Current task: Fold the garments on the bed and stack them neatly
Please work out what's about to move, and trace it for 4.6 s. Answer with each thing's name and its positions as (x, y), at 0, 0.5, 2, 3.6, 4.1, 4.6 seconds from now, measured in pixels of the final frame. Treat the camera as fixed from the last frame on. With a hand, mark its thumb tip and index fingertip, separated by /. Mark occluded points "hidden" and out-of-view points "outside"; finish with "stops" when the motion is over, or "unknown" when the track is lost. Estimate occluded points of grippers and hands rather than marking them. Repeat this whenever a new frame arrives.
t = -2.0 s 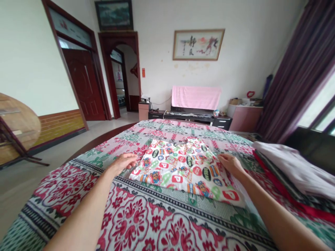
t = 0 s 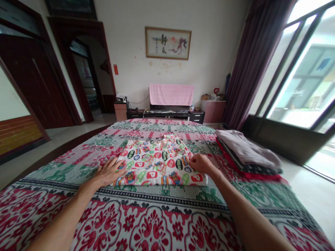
left hand: (125, 169)/(123, 161) (125, 169)/(123, 161) (126, 169)/(124, 160) (131, 148)/(132, 144) (132, 147)/(132, 146) unknown
right hand: (190, 162)/(193, 167) (195, 163)/(197, 167) (166, 163)/(167, 156) unknown

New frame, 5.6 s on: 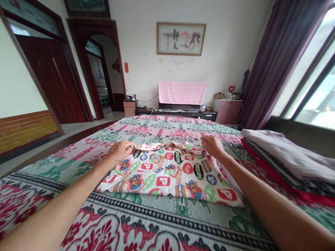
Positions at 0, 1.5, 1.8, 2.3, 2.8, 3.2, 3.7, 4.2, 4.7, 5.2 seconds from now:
left hand: (131, 148)/(135, 146) (135, 145)/(134, 143) (136, 147)/(135, 144) (135, 146)/(134, 142) (134, 149)/(134, 146) (135, 147)/(133, 144) (125, 150)/(130, 147) (127, 158)/(127, 156) (127, 148)/(129, 148) (128, 147)/(130, 148)
right hand: (202, 141)/(200, 140) (200, 132)/(204, 131) (200, 139)/(203, 135) (199, 138)/(201, 136) (206, 160)/(200, 156) (197, 150)/(198, 152) (201, 145)/(206, 152) (199, 155)/(201, 158) (197, 158)/(198, 160) (200, 149)/(202, 152)

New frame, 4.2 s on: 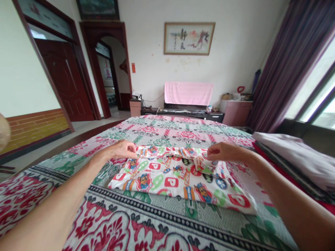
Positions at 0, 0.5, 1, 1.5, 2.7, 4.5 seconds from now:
left hand: (135, 157)/(135, 155) (135, 147)/(137, 148) (136, 146)/(137, 148) (145, 156)/(143, 148) (145, 156)/(143, 147) (128, 164)/(119, 171)
right hand: (208, 158)/(210, 160) (206, 160)/(206, 162) (209, 152)/(211, 155) (217, 151)/(219, 157) (200, 171)/(201, 174) (208, 167)/(202, 169)

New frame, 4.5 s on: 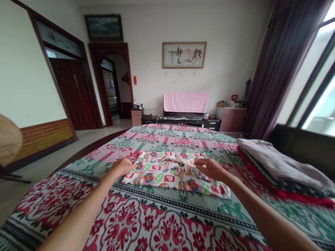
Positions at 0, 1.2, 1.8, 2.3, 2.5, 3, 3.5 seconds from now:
white cartoon-print shirt: (172, 172) (178, 171) (184, 173) stops
left hand: (136, 166)/(129, 171) (136, 170)/(134, 173) (165, 173)/(166, 174) unknown
right hand: (197, 166)/(193, 168) (143, 153)/(143, 155) (168, 152)/(168, 154) (172, 155)/(172, 154) (171, 155)/(173, 154) (174, 158)/(171, 152) (175, 158)/(171, 153)

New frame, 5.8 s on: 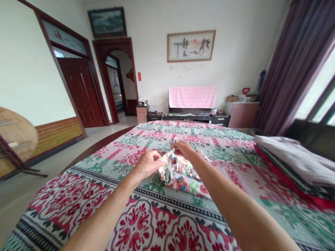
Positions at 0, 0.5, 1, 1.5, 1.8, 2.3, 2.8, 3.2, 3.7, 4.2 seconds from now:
white cartoon-print shirt: (181, 172) (195, 167) (196, 168) (195, 169) (195, 169) (180, 152) (181, 156) (186, 172) stops
left hand: (163, 162)/(161, 163) (204, 179)/(202, 183) (215, 190)/(214, 194) (214, 201)/(211, 191) (208, 190)/(208, 193) (170, 145)/(170, 146) (164, 145)/(161, 145) (159, 159)/(159, 156) (162, 160)/(161, 160) (161, 159)/(160, 162)

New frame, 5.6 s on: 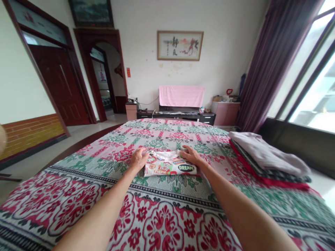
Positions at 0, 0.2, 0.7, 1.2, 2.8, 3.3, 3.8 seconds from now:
white cartoon-print shirt: (169, 163) (170, 163) (170, 164) (168, 163) (160, 167) (160, 167) (162, 167)
left hand: (148, 153)/(147, 150) (147, 157)/(147, 157) (148, 161)/(151, 154) (148, 160)/(149, 152) (142, 158)/(144, 151) (146, 162)/(141, 164) (146, 155)/(143, 157)
right hand: (181, 152)/(181, 149) (189, 151)/(188, 147) (195, 165)/(198, 175) (192, 167)/(194, 170) (181, 180)/(178, 177) (178, 165)/(180, 159) (181, 166)/(178, 164)

